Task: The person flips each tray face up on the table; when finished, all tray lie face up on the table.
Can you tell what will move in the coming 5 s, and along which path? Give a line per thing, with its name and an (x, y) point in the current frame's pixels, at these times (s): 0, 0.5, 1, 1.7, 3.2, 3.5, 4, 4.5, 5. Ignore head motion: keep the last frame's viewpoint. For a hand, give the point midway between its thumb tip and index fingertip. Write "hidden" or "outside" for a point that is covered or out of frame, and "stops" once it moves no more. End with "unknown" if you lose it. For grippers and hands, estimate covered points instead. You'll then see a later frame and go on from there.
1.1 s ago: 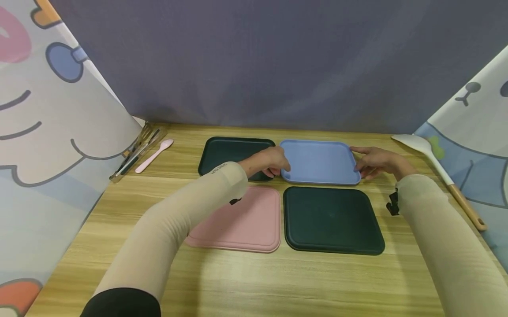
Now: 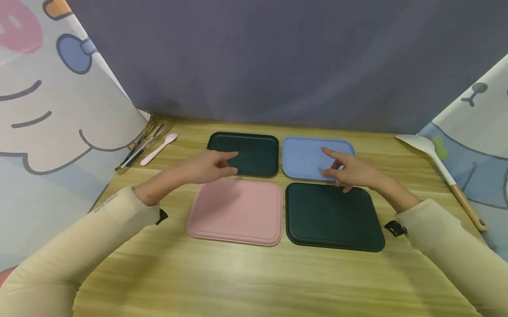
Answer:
pink tray: (237, 210) (237, 210) (237, 211) (236, 210) (231, 202) (230, 198) (232, 195) stops
left hand: (236, 164) (192, 199) (191, 216) (190, 216) (184, 200) (188, 191) (194, 186) (196, 185) (198, 185)
right hand: (323, 161) (280, 198) (275, 201) (274, 208) (274, 206) (272, 204) (273, 201) (273, 202) (272, 190)

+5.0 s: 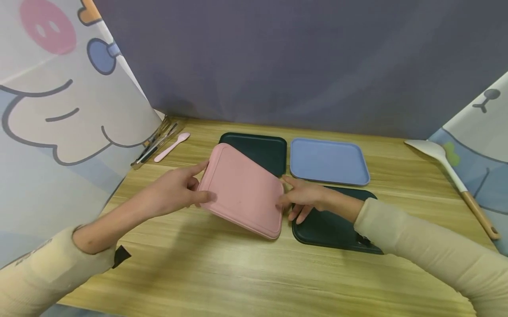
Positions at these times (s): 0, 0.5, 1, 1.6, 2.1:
right hand: (278, 188) (240, 148) (221, 147) (218, 156) unknown

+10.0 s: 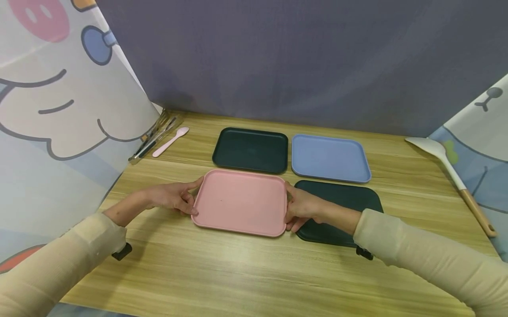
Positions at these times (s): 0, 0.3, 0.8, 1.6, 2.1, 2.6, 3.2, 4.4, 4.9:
left hand: (197, 196) (196, 195) (196, 196) (233, 195) (292, 202) (296, 202) (298, 211) (297, 209) (298, 207)
right hand: (286, 203) (285, 202) (285, 202) (337, 185) (385, 205) (388, 209) (382, 209) stops

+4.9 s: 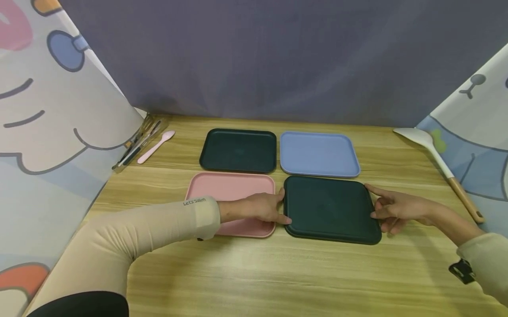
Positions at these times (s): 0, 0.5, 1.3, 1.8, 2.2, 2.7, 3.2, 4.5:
dark green tray: (331, 209) (331, 207) (336, 196) (340, 192) (340, 191) (343, 194) (347, 196) (347, 196)
left hand: (288, 206) (292, 202) (311, 179) (323, 171) (322, 171) (326, 172) (333, 171) (335, 171)
right hand: (374, 200) (375, 201) (375, 201) (373, 199) (372, 198) (349, 157) (330, 149) (324, 149)

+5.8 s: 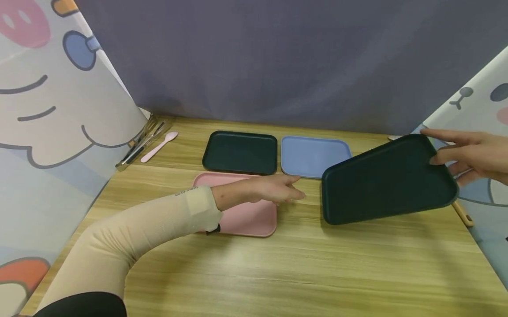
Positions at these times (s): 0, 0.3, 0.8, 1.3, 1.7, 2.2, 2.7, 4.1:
dark green tray: hidden (384, 178) (369, 180) (361, 180) (356, 185) (348, 190) (344, 198) (334, 211)
left hand: (305, 185) (301, 172) (301, 172) (300, 175) (299, 177) (295, 179) (294, 186) (287, 204)

